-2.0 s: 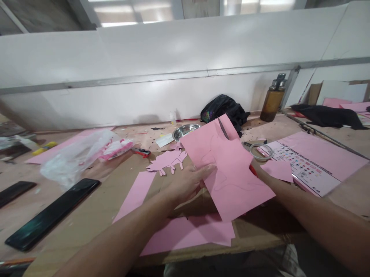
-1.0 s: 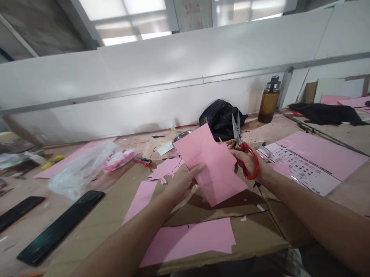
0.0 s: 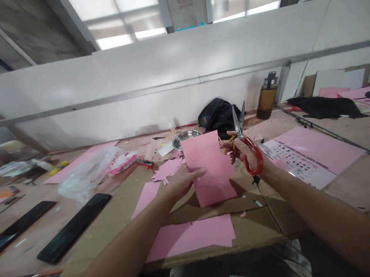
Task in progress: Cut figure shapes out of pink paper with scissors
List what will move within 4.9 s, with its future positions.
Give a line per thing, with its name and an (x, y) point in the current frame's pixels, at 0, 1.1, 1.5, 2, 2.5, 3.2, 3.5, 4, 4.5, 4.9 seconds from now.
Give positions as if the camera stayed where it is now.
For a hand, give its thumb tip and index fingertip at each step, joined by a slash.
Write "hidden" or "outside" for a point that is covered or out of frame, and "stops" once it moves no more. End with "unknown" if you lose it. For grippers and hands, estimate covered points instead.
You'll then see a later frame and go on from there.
pink paper sheet with pencil outline: (209, 167) (211, 152) (207, 129) (205, 143) (197, 142) (170, 139) (168, 138) (178, 144) (185, 146) (189, 145)
red-handled scissors: (242, 140) (226, 123) (246, 120) (238, 133) (236, 134) (218, 149) (211, 152) (223, 145) (227, 142) (228, 143)
left hand: (209, 169)/(209, 168) (200, 166)/(198, 165) (176, 143)/(186, 145) (195, 150)/(198, 152) (198, 150)/(199, 155) (174, 143)/(181, 135) (176, 143)/(186, 142) (186, 148)/(190, 153) (190, 151)/(193, 152) (192, 153)/(195, 150)
right hand: (234, 139)/(229, 135) (218, 135)/(217, 126) (230, 120)/(235, 120) (224, 133)/(229, 133) (223, 133)/(227, 130) (205, 150)/(207, 149) (197, 154)/(198, 153) (208, 145)/(212, 145) (213, 144)/(217, 140) (214, 145)/(217, 143)

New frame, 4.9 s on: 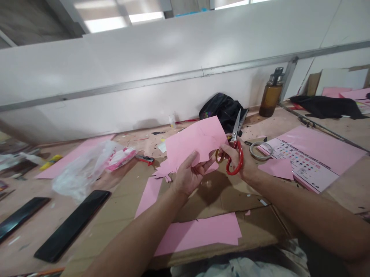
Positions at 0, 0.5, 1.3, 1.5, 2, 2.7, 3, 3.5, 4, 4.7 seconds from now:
pink paper sheet with pencil outline: (194, 143) (177, 140) (180, 143) (180, 143) (180, 143) (181, 142) (179, 140) (177, 135) (177, 133) (177, 132)
red-handled scissors: (235, 142) (223, 151) (220, 152) (220, 152) (220, 152) (221, 152) (220, 153) (219, 154) stops
left hand: (196, 151)/(200, 148) (186, 146)/(191, 138) (192, 149)/(210, 142) (193, 149)/(211, 142) (192, 149)/(211, 142) (192, 149)/(203, 140) (191, 147)/(197, 141) (187, 144)/(193, 142) (184, 142)/(188, 142) (183, 141)/(187, 140)
right hand: (221, 144)/(223, 141) (212, 150)/(213, 155) (211, 151)/(210, 168) (210, 151)/(212, 169) (210, 153)/(213, 166) (211, 151)/(215, 169) (210, 153)/(216, 170) (212, 156)/(210, 161) (211, 160)/(212, 164) (211, 162)/(213, 165)

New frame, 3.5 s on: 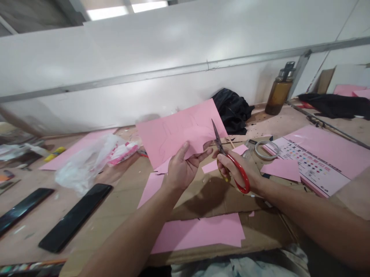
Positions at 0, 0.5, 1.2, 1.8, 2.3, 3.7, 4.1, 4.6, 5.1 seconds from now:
left hand: (190, 141)/(196, 139) (187, 139)/(192, 139) (186, 138)/(191, 137) (185, 138)/(188, 140) (185, 138)/(187, 141) (188, 139)/(192, 138) (187, 139)/(192, 138) (193, 142)/(195, 142) (193, 142)/(196, 142)
right hand: (217, 154)/(213, 159) (215, 158)/(216, 163) (215, 160)/(217, 164) (214, 161)/(216, 164) (214, 161)/(216, 164) (215, 158)/(216, 162) (215, 157)/(217, 162) (215, 159)/(217, 164) (215, 159)/(219, 165)

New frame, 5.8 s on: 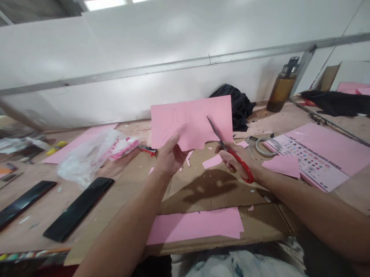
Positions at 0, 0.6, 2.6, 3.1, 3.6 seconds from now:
pink paper sheet with pencil outline: (192, 123) (195, 132) (200, 161) (202, 160) (205, 159)
left hand: (180, 132)/(186, 129) (170, 129)/(173, 124) (202, 146)/(194, 132) unknown
right hand: (216, 152)/(217, 156) (218, 150)/(217, 152) (221, 159)/(224, 172) (219, 156)/(230, 173) (221, 153)/(229, 163)

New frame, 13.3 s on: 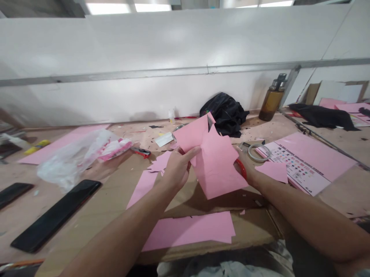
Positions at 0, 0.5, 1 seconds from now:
pink paper sheet with pencil outline: (212, 156) (189, 152) (196, 171)
red-handled scissors: hidden (222, 147) (230, 137)
left hand: (202, 148)/(198, 143) (188, 141)/(185, 140) (198, 162)/(193, 164)

